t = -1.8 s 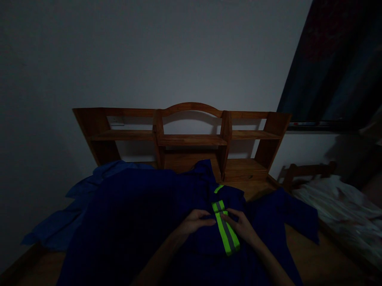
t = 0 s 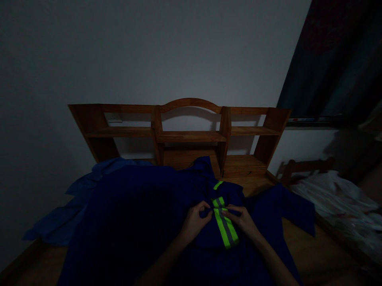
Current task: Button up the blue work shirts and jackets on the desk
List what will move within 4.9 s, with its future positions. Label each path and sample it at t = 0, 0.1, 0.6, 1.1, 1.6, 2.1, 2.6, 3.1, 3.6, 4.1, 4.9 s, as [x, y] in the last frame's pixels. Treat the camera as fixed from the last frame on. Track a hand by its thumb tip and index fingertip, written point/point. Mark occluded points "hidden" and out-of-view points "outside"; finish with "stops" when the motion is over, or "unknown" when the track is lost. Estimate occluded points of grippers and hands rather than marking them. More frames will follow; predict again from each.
dark blue work jacket with reflective stripe: [164, 227] [164, 227] [157, 235] [158, 242] [158, 239] stops
left hand: [212, 211]/[212, 209] [210, 211]/[208, 209] [182, 231]/[178, 226] [176, 235]/[177, 231] [177, 236]/[178, 230] [179, 236]/[179, 231] [177, 236]/[177, 230] [176, 235]/[179, 230] [176, 235]/[178, 228] stops
right hand: [224, 212]/[222, 212] [225, 210]/[223, 208] [220, 209]/[217, 203] [184, 229]/[180, 227] [185, 231]/[183, 228] [186, 233]/[185, 230] [188, 234]/[184, 230] [185, 236]/[184, 231] stops

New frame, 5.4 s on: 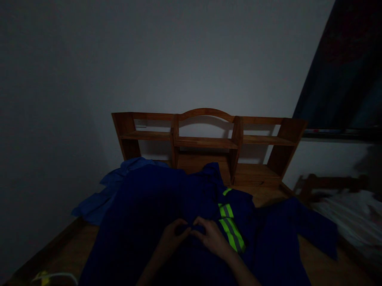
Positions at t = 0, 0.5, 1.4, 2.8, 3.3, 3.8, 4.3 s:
left hand: [189, 229]/[189, 225] [190, 230]/[189, 224] [179, 233]/[178, 233] [167, 229]/[166, 223] [167, 226]/[165, 225] [166, 231]/[169, 229] [171, 239]/[174, 240]
right hand: [193, 232]/[193, 227] [194, 232]/[193, 226] [197, 228]/[194, 219] [204, 221]/[202, 217] [203, 220]/[201, 217] [203, 220]/[200, 218] [203, 221]/[199, 219]

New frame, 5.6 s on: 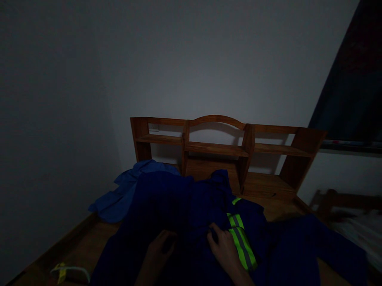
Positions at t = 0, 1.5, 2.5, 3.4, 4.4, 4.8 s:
dark blue work jacket with reflective stripe: [182, 234] [182, 238] [186, 248] [186, 253] [194, 255] [216, 246]
left hand: [175, 242]/[179, 237] [171, 235]/[176, 229] [172, 238]/[171, 233] [172, 237]/[170, 235] [175, 237]/[177, 232] [199, 227]/[197, 218]
right hand: [211, 232]/[208, 227] [209, 234]/[205, 231] [211, 238]/[207, 236] [211, 239]/[208, 235] [239, 223]/[235, 217] [261, 202]/[260, 203]

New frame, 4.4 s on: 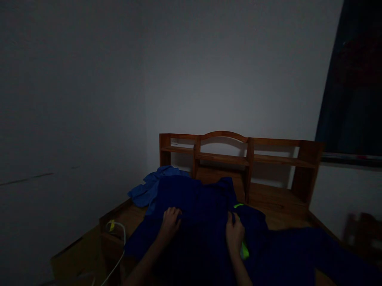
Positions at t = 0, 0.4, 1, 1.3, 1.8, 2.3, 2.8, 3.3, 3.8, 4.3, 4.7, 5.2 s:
dark blue work jacket with reflective stripe: [194, 233] [213, 233] [211, 217] [211, 221] [213, 226] [213, 228] [212, 229] [212, 228] stops
left hand: [181, 218]/[183, 215] [200, 214]/[199, 208] [206, 198]/[208, 200] [207, 199]/[208, 200] [210, 198]/[212, 201] [212, 201]/[213, 200] [212, 204]/[212, 203] [210, 200]/[211, 199] [211, 202]/[213, 200] [211, 200]/[213, 201] [210, 198]/[212, 199] [212, 204]/[213, 199]
right hand: [231, 213]/[231, 212] [256, 204]/[258, 206] [212, 205]/[214, 201] [216, 200]/[218, 199] [217, 202]/[216, 199] [217, 201]/[216, 199] [216, 202]/[214, 200] [215, 204]/[214, 201] [215, 204]/[214, 201] [216, 203]/[214, 200] [217, 202]/[215, 195] [216, 203]/[215, 199]

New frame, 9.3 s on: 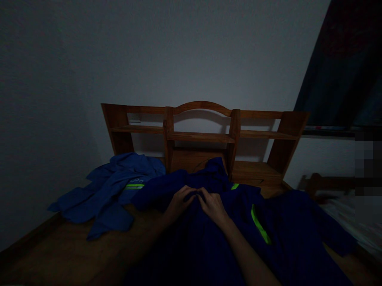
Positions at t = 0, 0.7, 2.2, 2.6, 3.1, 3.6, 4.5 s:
left hand: [194, 197]/[198, 191] [192, 193]/[194, 191] [198, 197]/[198, 190] [197, 198]/[196, 195] [196, 199]/[196, 195] [197, 199]/[197, 197] [197, 202]/[198, 201]

